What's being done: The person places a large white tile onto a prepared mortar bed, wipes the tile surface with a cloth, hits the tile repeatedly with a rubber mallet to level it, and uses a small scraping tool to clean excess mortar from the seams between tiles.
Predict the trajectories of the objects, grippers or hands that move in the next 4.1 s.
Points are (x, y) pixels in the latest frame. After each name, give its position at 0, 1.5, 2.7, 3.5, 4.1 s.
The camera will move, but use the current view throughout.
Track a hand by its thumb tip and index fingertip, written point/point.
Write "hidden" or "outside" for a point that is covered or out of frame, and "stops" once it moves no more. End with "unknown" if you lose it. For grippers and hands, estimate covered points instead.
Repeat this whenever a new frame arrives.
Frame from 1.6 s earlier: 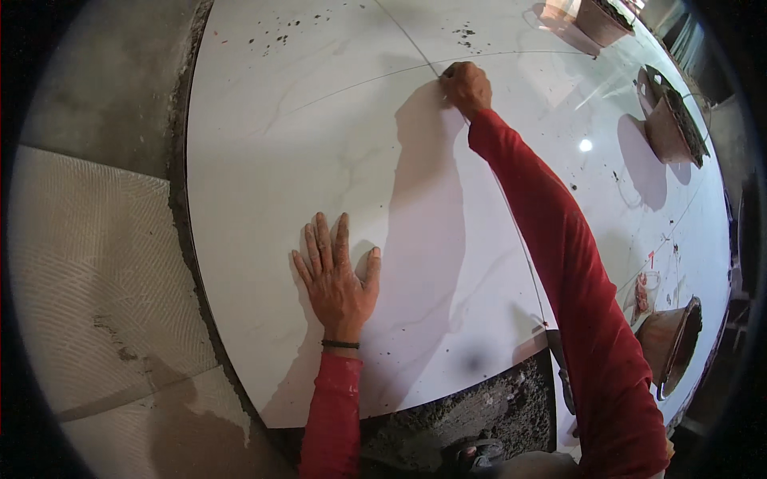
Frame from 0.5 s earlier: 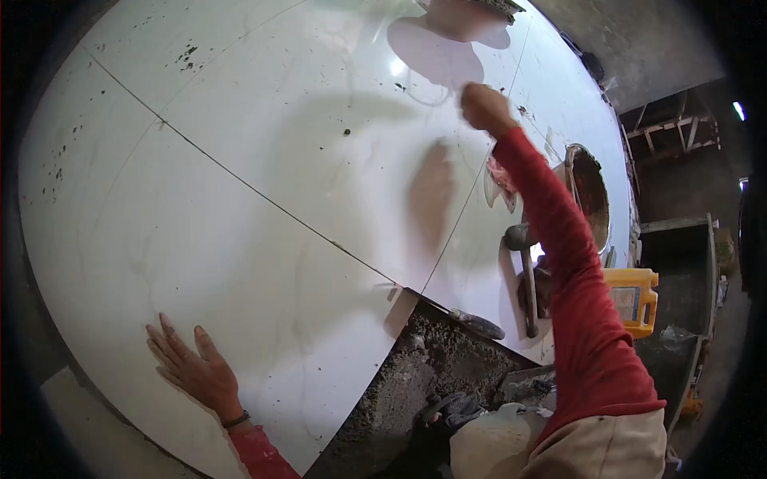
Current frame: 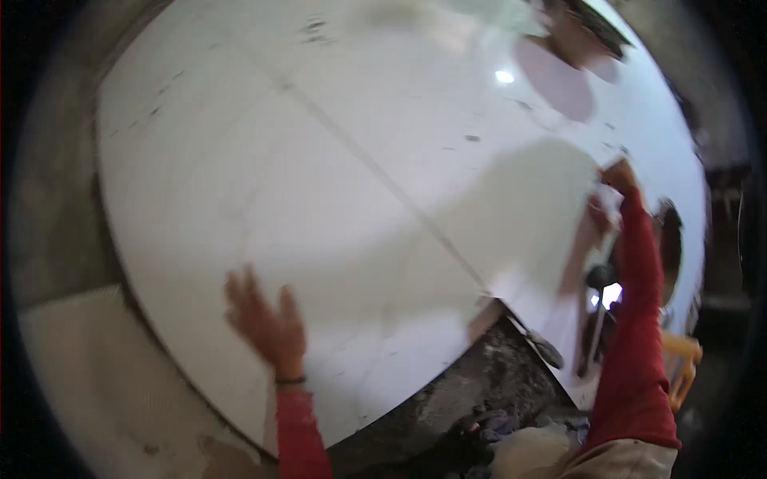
left hand: (281, 290)/(248, 268) (271, 294)/(239, 276) (227, 311)/(192, 302) stops
right hand: (597, 174)/(609, 167) (279, 85)/(289, 65) (199, 191)/(200, 187) (148, 236)/(147, 230) (148, 237)/(147, 231)

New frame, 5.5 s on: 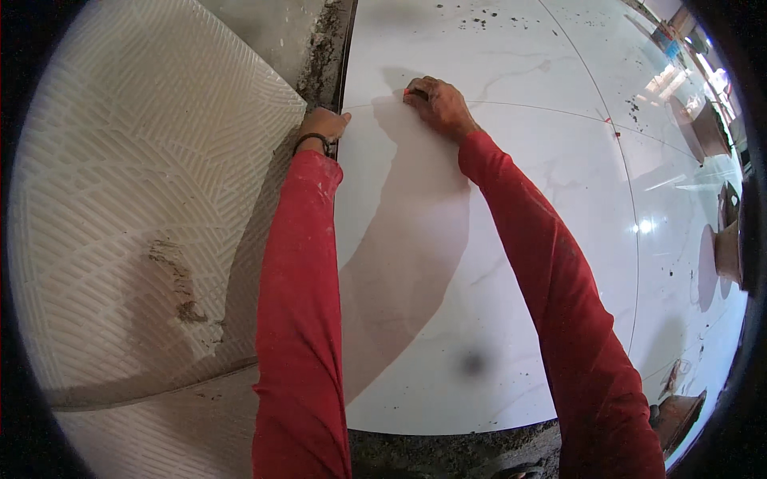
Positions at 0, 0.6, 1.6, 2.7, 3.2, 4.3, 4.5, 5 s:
small metal scraper with dark handle: (615, 411) (615, 411) (615, 411) (615, 411) (615, 411) (615, 386) (616, 417) (637, 431)
dirty brown cloth: (618, 455) (618, 455) (618, 455) (628, 478) outside outside stops
small red tile spacer: (406, 92) (410, 111) (655, 336) stops
left hand: (350, 117)/(332, 131) (346, 124)/(329, 129) (483, 421)/(532, 388) outside unknown
right hand: (408, 97)/(407, 94) (415, 132)/(413, 120) (654, 371)/(660, 364) outside/(622, 477) outside (605, 399)/(613, 393) (604, 433)/(609, 428) (630, 433)/(631, 419)

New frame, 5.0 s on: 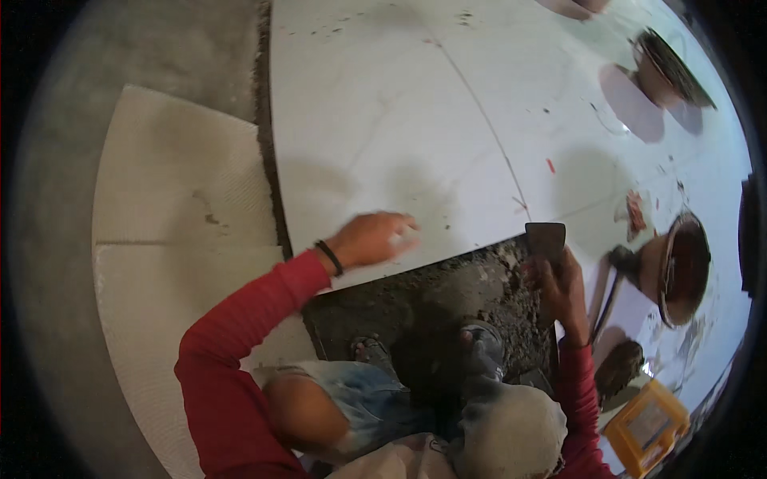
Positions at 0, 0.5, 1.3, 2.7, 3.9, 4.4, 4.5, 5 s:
small metal scraper with dark handle: (546, 249) (414, 94) (392, 48) (339, 69) stops
small red tile spacer: (550, 165) hidden hidden hidden hidden (559, 178) (549, 174) (496, 153)
left hand: (414, 243)/(410, 229) (275, 155)/(273, 154) (262, 153)/(262, 146) (266, 151)/(272, 146) (257, 157)/(255, 152) (310, 138)/(309, 131) (367, 138)/(368, 128) (371, 146)/(364, 147)
right hand: (541, 254)/(538, 241) (415, 100)/(406, 96) (386, 58)/(383, 58) (340, 87)/(341, 82) (447, 121)/(446, 121) (554, 177)/(560, 181) (522, 167)/(528, 168) (528, 144)/(528, 140)

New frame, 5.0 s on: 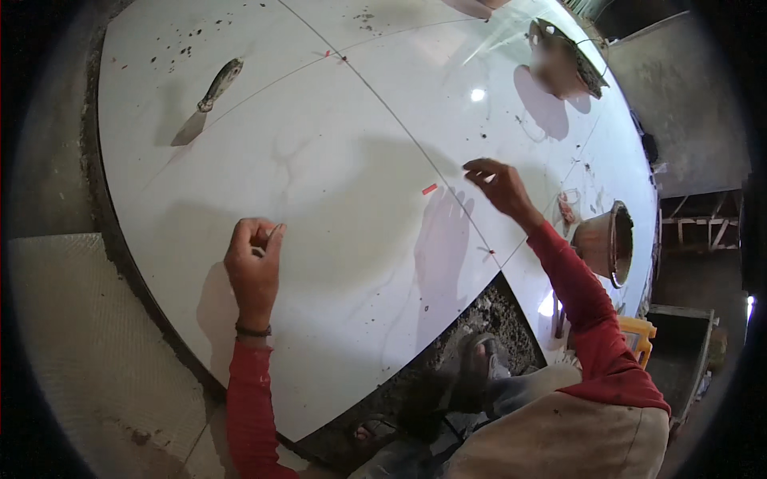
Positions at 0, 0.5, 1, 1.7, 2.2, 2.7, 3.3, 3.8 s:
small metal scraper with dark handle: (207, 103) (207, 103) (207, 103) (215, 100) (218, 99) (216, 101) (166, 122) (540, 165)
small red tile spacer: (429, 189) (370, 191) (251, 190) (132, 197) (136, 195) (137, 198) hidden hidden
left hand: (278, 230)/(268, 233) (336, 206)/(329, 194) (155, 202)/(153, 204) (126, 196)/(124, 194) (131, 195)/(129, 192) (131, 199)/(129, 198) (150, 211)/(124, 198) (225, 275)/(198, 255)
right hand: (469, 175)/(466, 169) (378, 200)/(377, 188) (195, 145)/(181, 129) (194, 124)/(197, 124) (198, 124)/(199, 125) (198, 122)/(194, 125) (176, 119)/(161, 121) (538, 175)/(540, 156)

